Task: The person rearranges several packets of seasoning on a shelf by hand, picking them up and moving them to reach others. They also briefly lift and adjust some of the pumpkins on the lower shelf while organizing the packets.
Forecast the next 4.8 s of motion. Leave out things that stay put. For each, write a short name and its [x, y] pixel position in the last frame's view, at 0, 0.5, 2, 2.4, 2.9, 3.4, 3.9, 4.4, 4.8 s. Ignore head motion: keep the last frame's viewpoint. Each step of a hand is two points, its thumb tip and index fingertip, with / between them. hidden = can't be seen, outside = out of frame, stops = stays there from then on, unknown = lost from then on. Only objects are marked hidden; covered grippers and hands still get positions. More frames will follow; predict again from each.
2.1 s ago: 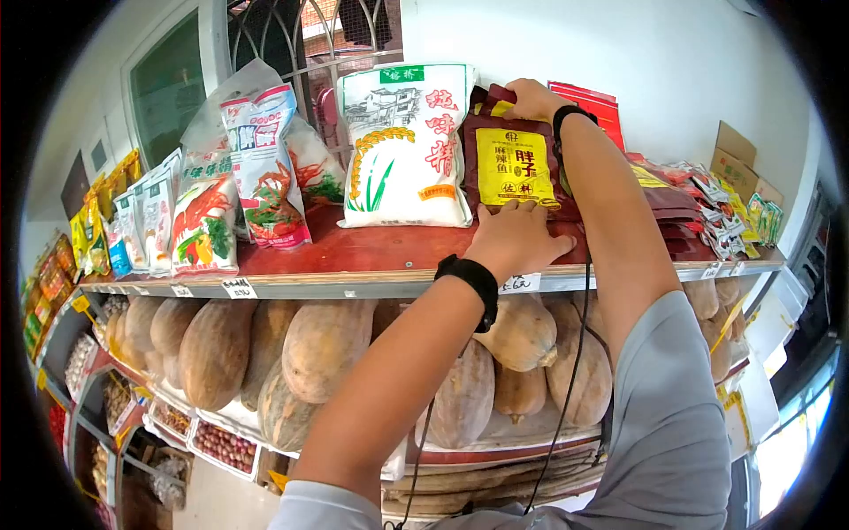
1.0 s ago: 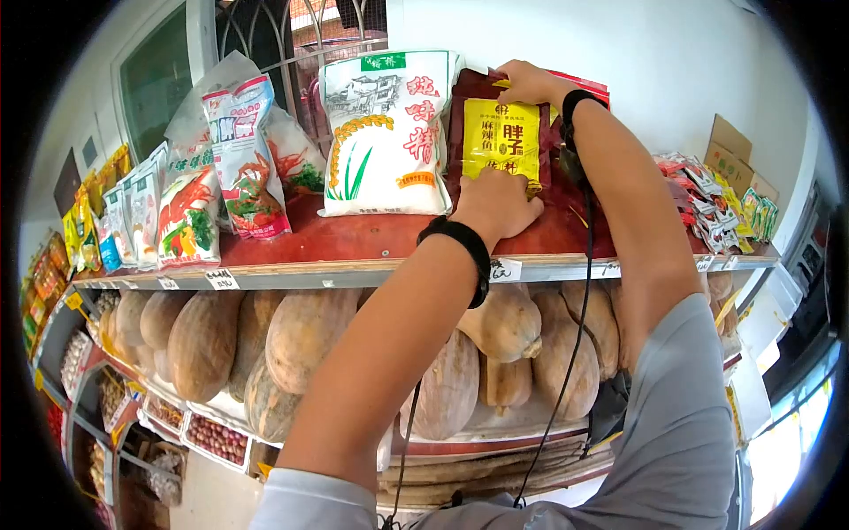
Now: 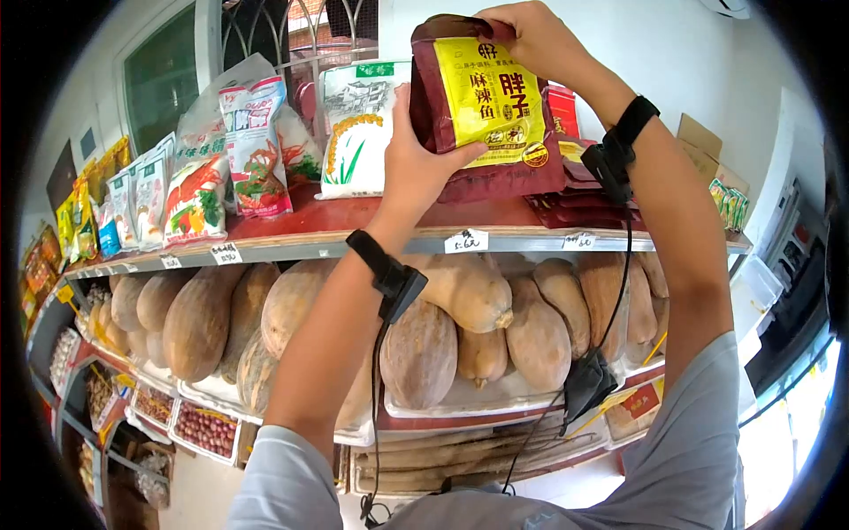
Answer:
bunch of maroon and yellow seasoning packets: [486, 109] [439, 174] [420, 150] [442, 117] [499, 126] [497, 124] [504, 130] [510, 125] [498, 125]
left hand: [479, 143]/[413, 86] [424, 177]/[406, 148] [407, 127]/[398, 120] [423, 133]/[417, 98] [490, 164]/[469, 112] [458, 166]/[429, 109] [462, 169]/[437, 114] [465, 174]/[456, 119] [458, 166]/[449, 116]
right hand: [499, 41]/[483, 33] [445, 96]/[425, 79] [433, 149]/[458, 106] [461, 109]/[481, 61] [517, 121]/[527, 92] [529, 88]/[529, 60] [516, 115]/[499, 86] [521, 96]/[510, 47] [509, 93]/[511, 84]

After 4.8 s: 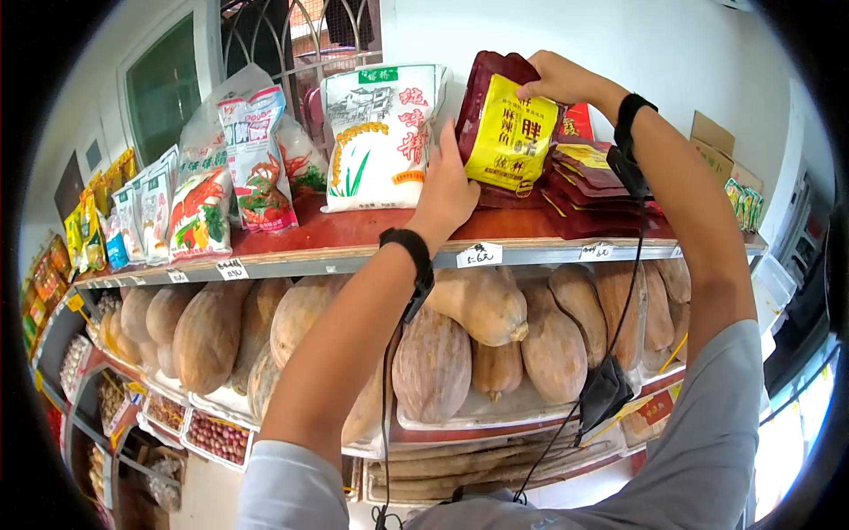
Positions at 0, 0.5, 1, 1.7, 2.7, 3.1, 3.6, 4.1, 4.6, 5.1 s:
bunch of maroon and yellow seasoning packets: [509, 130] [490, 123] [491, 128] [483, 116] [486, 118] [480, 136] [505, 95] [479, 123] stops
left hand: [468, 175]/[458, 121] [504, 192]/[497, 181] [494, 181]/[487, 171] [499, 158]/[495, 159] [521, 184]/[512, 180] [551, 77]/[534, 45] [494, 110]/[490, 108] [489, 119]/[489, 103] [481, 169]/[485, 172] [475, 167]/[476, 166]
right hand: [519, 95]/[522, 85] [491, 78]/[496, 64] [493, 86]/[495, 73] [485, 82]/[485, 68] [485, 85]/[483, 77] [513, 74]/[512, 70] [502, 56]/[502, 55] [478, 83]/[473, 75] [476, 86]/[476, 78] [490, 83]/[487, 68]

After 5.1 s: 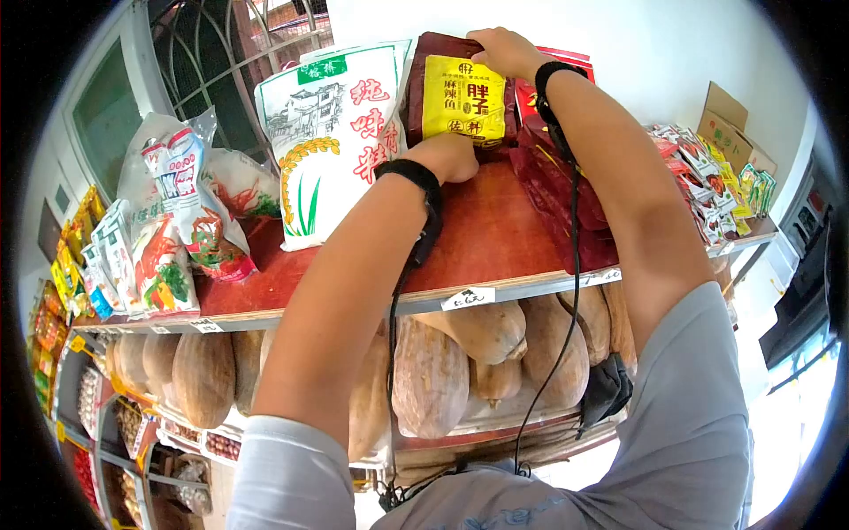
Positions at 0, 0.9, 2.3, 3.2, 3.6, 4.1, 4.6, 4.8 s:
single maroon and yellow seasoning packet: [570, 136] [570, 136] [621, 165] [577, 94] [470, 123] [470, 143] [490, 214] [490, 214]
left hand: [460, 160]/[461, 155] [473, 147]/[471, 143] [505, 208]/[476, 186] [494, 220]/[481, 198] [503, 218]/[478, 172] [490, 210]/[471, 195] [496, 228]/[475, 212] [500, 254]/[488, 220]
right hand: [472, 53]/[467, 34] [474, 67]/[469, 44] [569, 136]/[570, 115] [578, 6]/[568, 2] [485, 64]/[501, 64] [498, 111]/[519, 91] [635, 222]/[621, 180] [635, 219]/[624, 189]

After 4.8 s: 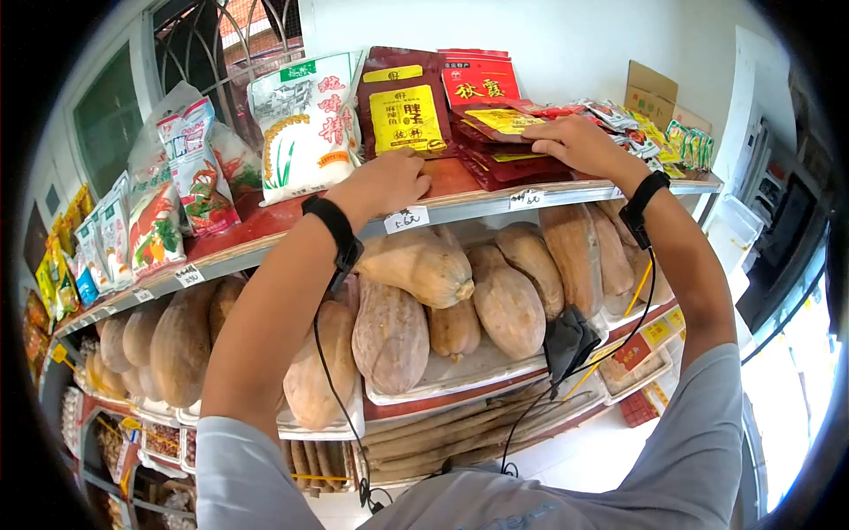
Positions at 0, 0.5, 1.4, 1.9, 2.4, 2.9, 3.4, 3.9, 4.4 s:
small bunch of maroon and yellow seasoning packets: [509, 123] [510, 116] [544, 147] [476, 64] [407, 114] [404, 120] [408, 126] [420, 129] [430, 141]
stack of maroon and yellow seasoning packets: [515, 162] [515, 162] [515, 162] [515, 162] [515, 162] [515, 162] [515, 162] [517, 147] [534, 155]
left hand: [429, 184]/[420, 167] [428, 247]/[433, 225] [542, 141]/[540, 136] [458, 60]/[460, 51] [385, 107]/[373, 72] [416, 168]/[420, 161] [414, 171]/[420, 165] [411, 177]/[410, 174] [420, 175]/[419, 165]
right hand: [539, 147]/[527, 130] [539, 103]/[534, 94] [599, 189]/[584, 175] [532, 103]/[510, 89] [417, 144]/[411, 146] [509, 184]/[482, 131] [525, 169]/[506, 138] [555, 166]/[543, 147] [570, 163]/[553, 141]

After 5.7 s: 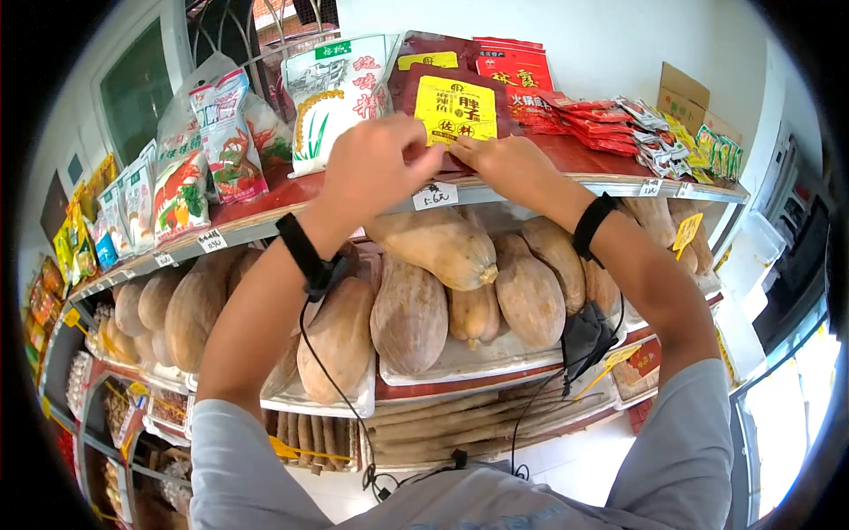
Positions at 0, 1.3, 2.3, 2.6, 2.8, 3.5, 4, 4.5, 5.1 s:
single maroon and yellow seasoning packet: [429, 107] [429, 107] [429, 107] [429, 107] [429, 107] [430, 102] [440, 106] [370, 106] [370, 106]
stack of maroon and yellow seasoning packets: [455, 114] [453, 115] [443, 92] [443, 96] [446, 110] [462, 115] [458, 116] [443, 119] [455, 83]
left hand: [437, 151]/[414, 143] [445, 173]/[441, 174] [468, 200]/[447, 163] [479, 197]/[451, 159] [473, 202]/[451, 161] [471, 204]/[458, 160] [469, 199]/[454, 153] [470, 206]/[458, 169] [475, 196]/[465, 151]
right hand: [479, 163]/[460, 143] [430, 92]/[443, 81] [436, 60]/[438, 46] [466, 84]/[447, 52] [473, 99]/[452, 59] [440, 79]/[432, 72] [439, 87]/[437, 74] [503, 190]/[443, 68] [461, 38]/[479, 30]

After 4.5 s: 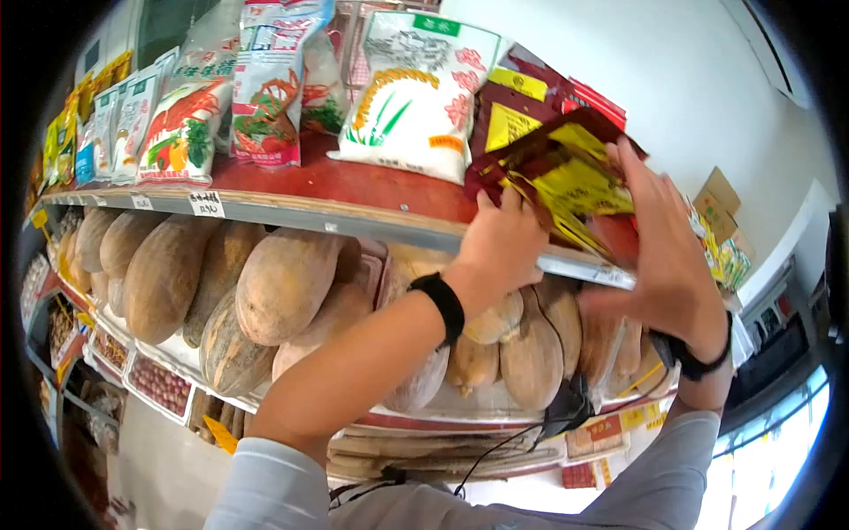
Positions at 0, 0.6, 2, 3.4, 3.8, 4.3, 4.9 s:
stack of maroon and yellow seasoning packets: [564, 179] [580, 137] [567, 160] [563, 145] [564, 143] [557, 141] [642, 165]
left hand: [530, 268]/[531, 223] [545, 264]/[555, 214] [548, 218]/[544, 179] [549, 203]/[543, 153] [559, 195]/[549, 160] [560, 170]/[549, 153] [648, 151]/[635, 154]
right hand: [601, 290]/[620, 142] [600, 92]/[615, 90] [553, 82]/[567, 72] [586, 207]/[607, 156] [589, 197]/[589, 159] [585, 204]/[590, 163] [681, 172]/[656, 172]

